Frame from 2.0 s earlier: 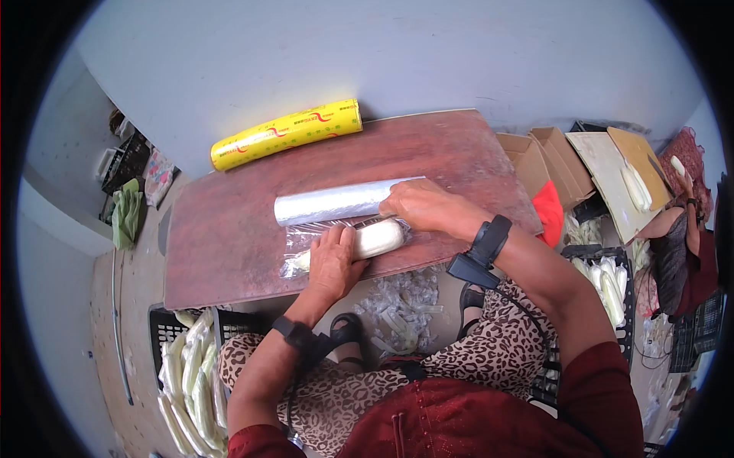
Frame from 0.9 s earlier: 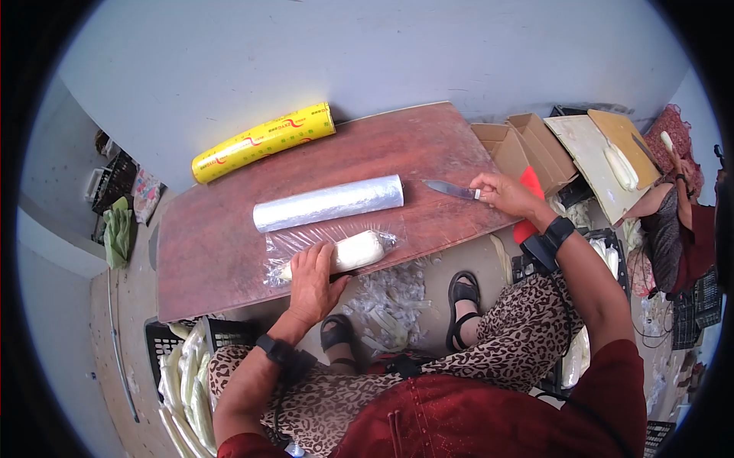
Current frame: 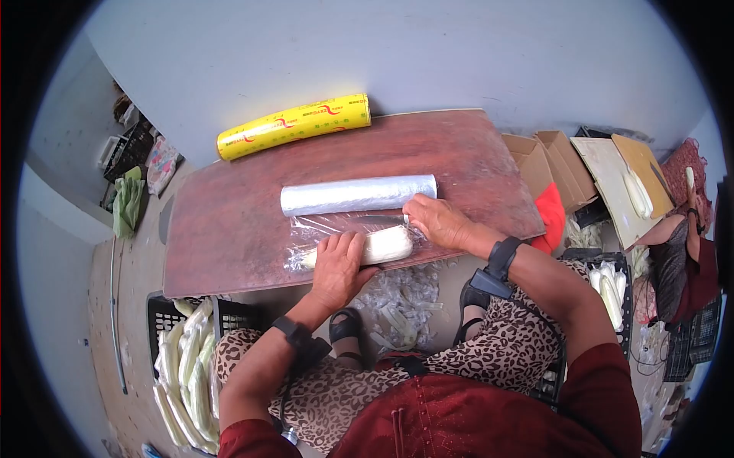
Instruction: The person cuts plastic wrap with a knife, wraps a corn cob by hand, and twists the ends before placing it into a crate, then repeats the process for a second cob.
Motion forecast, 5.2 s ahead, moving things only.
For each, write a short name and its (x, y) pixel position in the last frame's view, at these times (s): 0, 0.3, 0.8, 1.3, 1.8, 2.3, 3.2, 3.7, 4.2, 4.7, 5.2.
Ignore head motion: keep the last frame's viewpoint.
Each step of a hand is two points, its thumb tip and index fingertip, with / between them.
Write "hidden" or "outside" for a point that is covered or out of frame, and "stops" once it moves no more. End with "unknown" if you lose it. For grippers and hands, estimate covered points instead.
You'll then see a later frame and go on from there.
pale corn cob in plastic wrap: (360, 248) (359, 247) (360, 244) (359, 243) (358, 258) (355, 264) (366, 313) (362, 254) (381, 234) (397, 206) (406, 183)
small knife with orange handle: (396, 219) (443, 213) stops
left hand: (372, 272)/(363, 236) (371, 267)/(364, 232) (377, 268)/(369, 226) (373, 265)/(369, 228) (373, 281)/(370, 243) (366, 284)/(364, 249) (383, 310)/(386, 312) (335, 234)/(382, 250) (351, 215)/(405, 239) (412, 242)/(401, 220) (395, 242)/(386, 231)
right hand: (414, 223)/(410, 215) (419, 218)/(410, 209) (394, 217)/(380, 173) (395, 215)/(378, 171) (394, 216)/(379, 169) (394, 217)/(378, 168) (394, 210)/(378, 172) (451, 156)/(390, 164) (396, 175)/(374, 166) (400, 156)/(394, 152) (418, 126)/(415, 124)

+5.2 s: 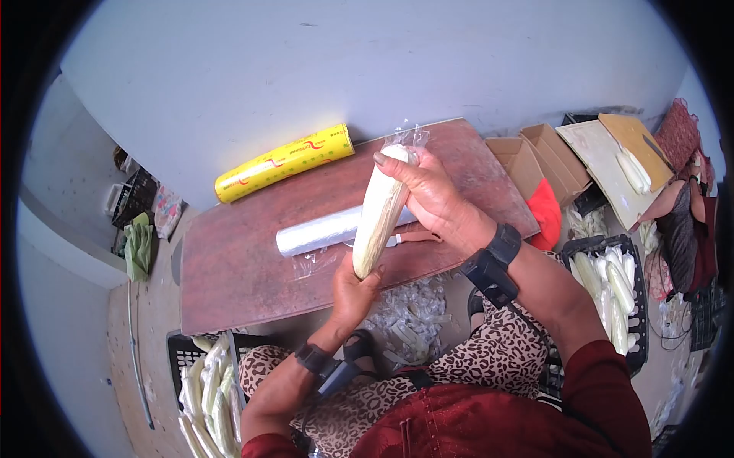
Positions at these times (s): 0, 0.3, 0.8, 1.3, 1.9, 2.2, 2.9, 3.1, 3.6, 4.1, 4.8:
pale corn cob in plastic wrap: (382, 210) (398, 191) (377, 250) (373, 264) (372, 274) (371, 277) stops
left hand: (383, 265)/(374, 255) (360, 286)/(360, 288) (391, 251)/(366, 207) (391, 261)/(370, 213) (386, 265)/(362, 210) (382, 269)/(361, 213) (385, 264)/(369, 217) (388, 266)/(375, 220) (389, 269)/(377, 220) unknown
right hand: (379, 157)/(381, 153) (415, 130)/(415, 130) (365, 208)/(368, 188) (372, 188)/(362, 200) (385, 182)/(383, 182) (395, 167)/(392, 167) (390, 236)/(388, 224) (385, 209)/(388, 207) (393, 231)/(394, 222) (400, 180)/(404, 177) (392, 228)/(400, 222)

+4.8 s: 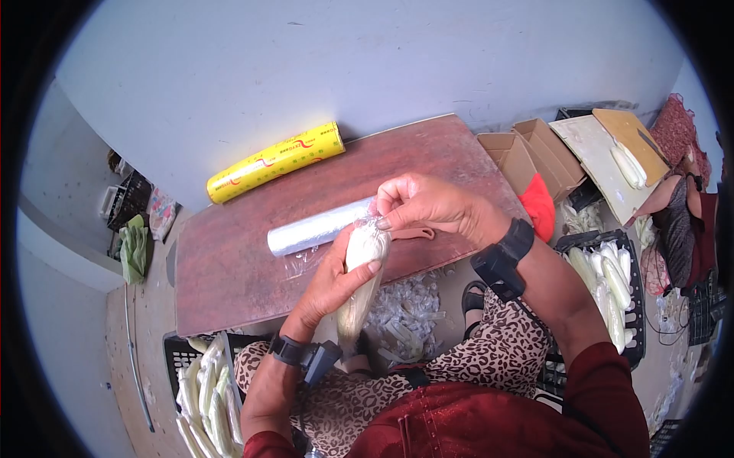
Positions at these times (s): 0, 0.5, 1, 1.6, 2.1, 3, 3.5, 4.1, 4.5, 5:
pale corn cob in plastic wrap: (361, 279) (362, 284) (365, 291) (358, 289) (356, 290) (363, 291) (351, 294) (360, 293) (356, 289) (323, 299)
left hand: (378, 265)/(368, 224) (381, 273)/(375, 234) (385, 279)/(381, 235) (362, 265)/(373, 239) (360, 264)/(372, 236) (364, 269)/(381, 245) (336, 261)/(377, 255) (346, 257)/(382, 252) (341, 271)/(362, 258) (322, 300)/(330, 279)
right hand: (379, 226)/(388, 219) (389, 218)/(387, 215) (386, 227)/(383, 223) (394, 239)/(384, 223) (391, 194)/(396, 189) (371, 226)/(371, 219) (394, 238)/(359, 194) (372, 233)/(371, 232) (362, 246)/(365, 247) (324, 268)/(331, 267)

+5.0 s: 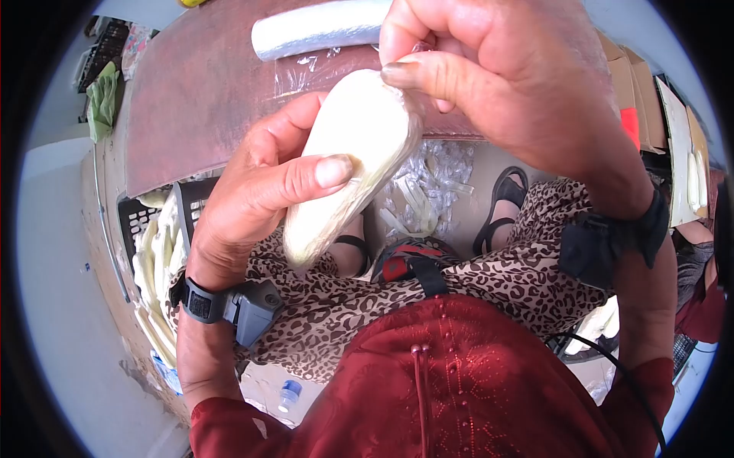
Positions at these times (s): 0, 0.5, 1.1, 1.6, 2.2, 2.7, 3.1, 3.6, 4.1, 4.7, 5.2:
pale corn cob in plastic wrap: (351, 158) (310, 171) (372, 124) (478, 137) (536, 142) (534, 110) (563, 119) (550, 125) (552, 114) (571, 137) (542, 119)
left hand: (352, 163)/(367, 107) (331, 200)/(313, 104) (420, 172)/(357, 81) (486, 180)/(452, 75) (554, 196)/(511, 56) (571, 156)/(535, 50) (598, 147)/(554, 28) (565, 173)/(547, 57) (599, 136)/(568, 63) (602, 145)/(576, 57) (575, 129)/(534, 49)
right hand: (385, 76)/(400, 79) (330, 93)/(360, 112) (419, 56)/(450, 90) (554, 44)/(557, 43) (608, 25)/(593, 5) (604, 3)/outside outside (600, 9)/outside outside (608, 16)/(616, 10) (571, 8)/(588, 2)

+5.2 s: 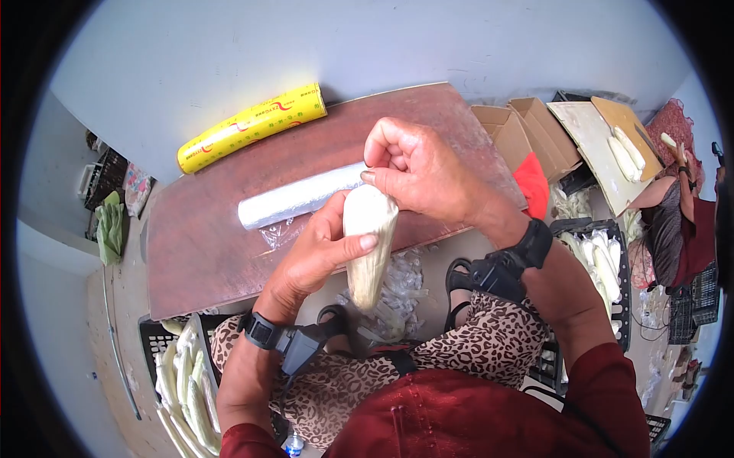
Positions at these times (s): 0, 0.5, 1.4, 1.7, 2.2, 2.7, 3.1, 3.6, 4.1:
pale corn cob in plastic wrap: (369, 240) (365, 253) (352, 261) (356, 249) (357, 240) (377, 230) (367, 232) (354, 238) (352, 261)
left hand: (376, 239)/(375, 197) (351, 230)/(372, 203) (361, 221)/(379, 213) (386, 234)/(375, 204) (392, 239)/(365, 206) (376, 248)/(365, 187) (384, 258)/(371, 192) (388, 256)/(366, 197) (384, 263)/(375, 211)
right hand: (365, 175)/(371, 165) (363, 180)/(370, 169) (374, 184)/(369, 178) (381, 183)/(377, 179) (367, 182)/(363, 177) (367, 173)/(362, 166) (361, 188)/(355, 177) (357, 186)/(356, 176) (364, 204)/(348, 207)

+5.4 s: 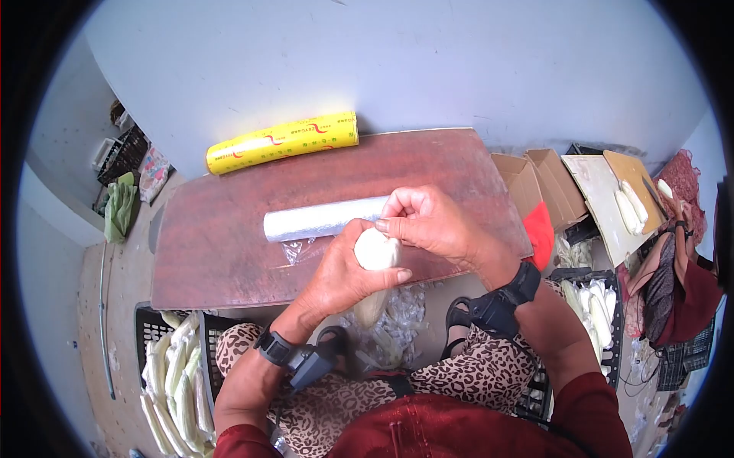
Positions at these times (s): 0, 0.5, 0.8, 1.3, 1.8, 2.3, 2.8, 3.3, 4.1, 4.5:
pale corn cob in plastic wrap: (374, 266) (368, 264) (358, 255) (344, 247) (363, 256) (365, 289) (355, 318) (418, 310) (387, 294) (387, 286)
left hand: (408, 276)/(382, 235) (390, 247)/(365, 199) (365, 224)/(343, 198) (316, 199)/(311, 191) (331, 214)/(329, 212) (340, 264)/(332, 261) (347, 331)/(347, 306) (395, 352)/(390, 304) (395, 324)/(393, 295) (395, 316)/(396, 285)
right hand: (379, 224)/(381, 225) (378, 217)/(363, 212) (392, 198)/(383, 199) (358, 290)/(361, 263) (381, 293)/(381, 271) (384, 314)/(371, 284) (384, 341)/(372, 308) (412, 325)/(405, 312) (443, 230)/(442, 233) (448, 216)/(451, 218)

